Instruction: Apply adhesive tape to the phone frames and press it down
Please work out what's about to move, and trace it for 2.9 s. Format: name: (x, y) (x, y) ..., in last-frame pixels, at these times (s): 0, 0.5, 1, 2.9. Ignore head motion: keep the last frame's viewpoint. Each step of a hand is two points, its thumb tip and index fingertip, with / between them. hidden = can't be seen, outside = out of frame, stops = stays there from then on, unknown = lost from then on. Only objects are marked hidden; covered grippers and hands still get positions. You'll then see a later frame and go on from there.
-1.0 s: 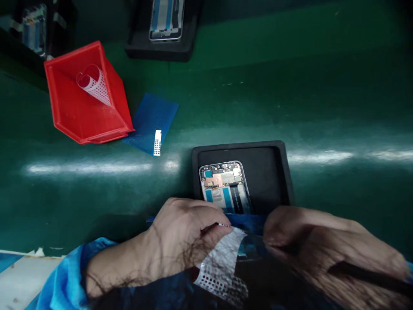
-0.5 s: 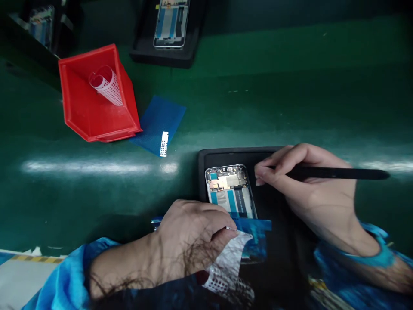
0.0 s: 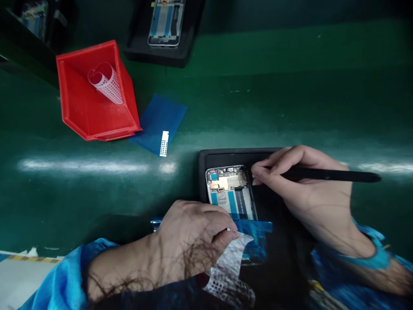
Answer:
black tweezers: (316, 175) (314, 177) (320, 175) (311, 161)
right hand: (249, 168)/(271, 178) (250, 168)/(268, 181) (251, 168)/(271, 174) (247, 162)/(261, 169)

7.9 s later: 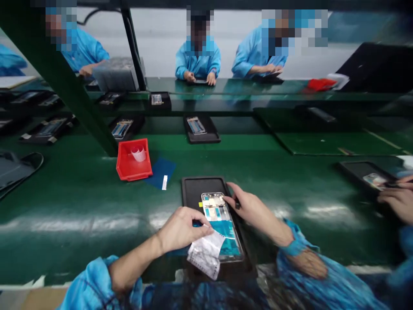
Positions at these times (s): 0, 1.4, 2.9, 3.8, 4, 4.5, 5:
black tweezers: (236, 202) (257, 214) (254, 197) hidden hidden hidden hidden
blue film and white adhesive tape sheets: (210, 245) (213, 239) (215, 232) (213, 237) stops
black tray with phone frame: (214, 224) (214, 208) stops
left hand: (215, 231)/(207, 232) (213, 227)/(213, 230) (213, 226)/(214, 229) (212, 226)/(211, 240) (212, 229)/(211, 242) (212, 229)/(210, 243) (214, 225)/(212, 239)
right hand: (221, 195)/(223, 190) (234, 212)/(247, 222) (228, 197)/(235, 201) unknown

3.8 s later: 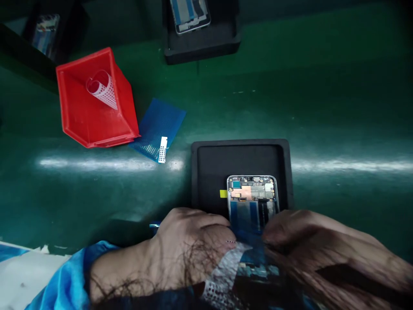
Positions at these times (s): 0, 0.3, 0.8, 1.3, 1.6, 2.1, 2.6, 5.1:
black tweezers: hidden hidden hidden hidden (378, 214) (378, 213) (380, 223) outside
blue film and white adhesive tape sheets: (232, 260) (232, 261) (230, 261) (231, 262) (231, 257) (234, 255) (235, 254) (235, 281)
left hand: (234, 244)/(227, 254) (231, 243)/(226, 254) (231, 242)/(224, 257) (238, 242)/(229, 254) (231, 240)/(228, 248) (230, 235)/(231, 245) (231, 234)/(232, 245) (239, 255)/(240, 266)

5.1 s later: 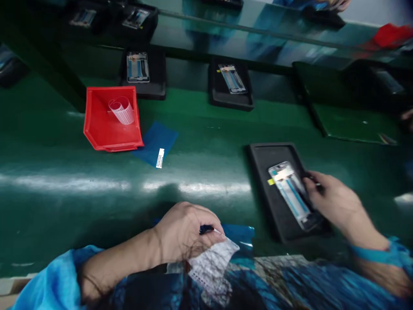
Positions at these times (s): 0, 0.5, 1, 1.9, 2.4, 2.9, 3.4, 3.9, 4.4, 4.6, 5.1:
black tweezers: (315, 183) (301, 193) (273, 214) (272, 217) (272, 220) (277, 198) (277, 199) (271, 190) stops
blue film and white adhesive tape sheets: (218, 257) (215, 254) (213, 242) (213, 238) (212, 239) (214, 235) stops
black tray with phone frame: (287, 191) (214, 209) stops
left hand: (220, 235)/(221, 245) (218, 235)/(219, 246) (215, 223)/(213, 235) (212, 219)/(207, 233) (213, 221)/(211, 231) (213, 218)/(207, 229) (213, 218)/(210, 225) stops
right hand: (299, 178)/(301, 174) (240, 227)/(230, 220) (267, 210)/(249, 213) unknown

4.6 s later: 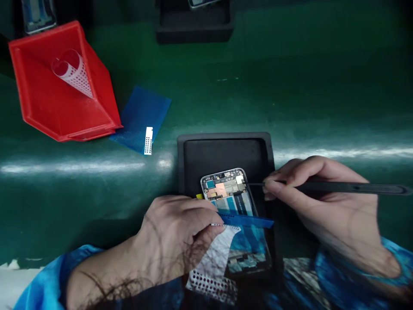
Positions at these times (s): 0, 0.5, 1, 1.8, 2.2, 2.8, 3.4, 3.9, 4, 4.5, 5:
black tweezers: (330, 187) (330, 189) (330, 190) (332, 193) (331, 197) (333, 192) (331, 196) (338, 197) (338, 198) (373, 226) (334, 269)
right hand: (259, 183)/(287, 192) (259, 182)/(285, 193) (260, 184)/(288, 196) (264, 186)/(297, 200) (262, 186)/(290, 201) (264, 183)/(290, 198) (262, 186)/(289, 202) (260, 183)/(289, 200) (259, 183)/(288, 200) (289, 211)/(344, 221) (281, 248)/(294, 275)

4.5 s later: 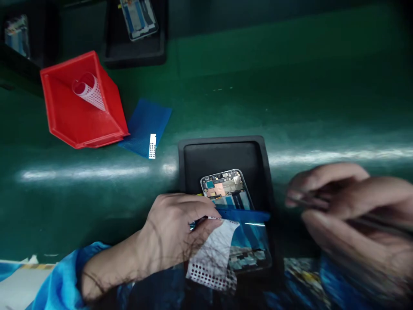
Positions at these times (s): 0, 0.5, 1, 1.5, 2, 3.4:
black tweezers: (352, 218) (319, 257) (313, 256) (322, 197) (310, 180) (324, 205)
right hand: (281, 208)/(326, 214) (272, 240)/(285, 265) (272, 238)/(280, 263) (256, 195)/(289, 207) (246, 173)/(267, 182) (263, 194)/(287, 208)

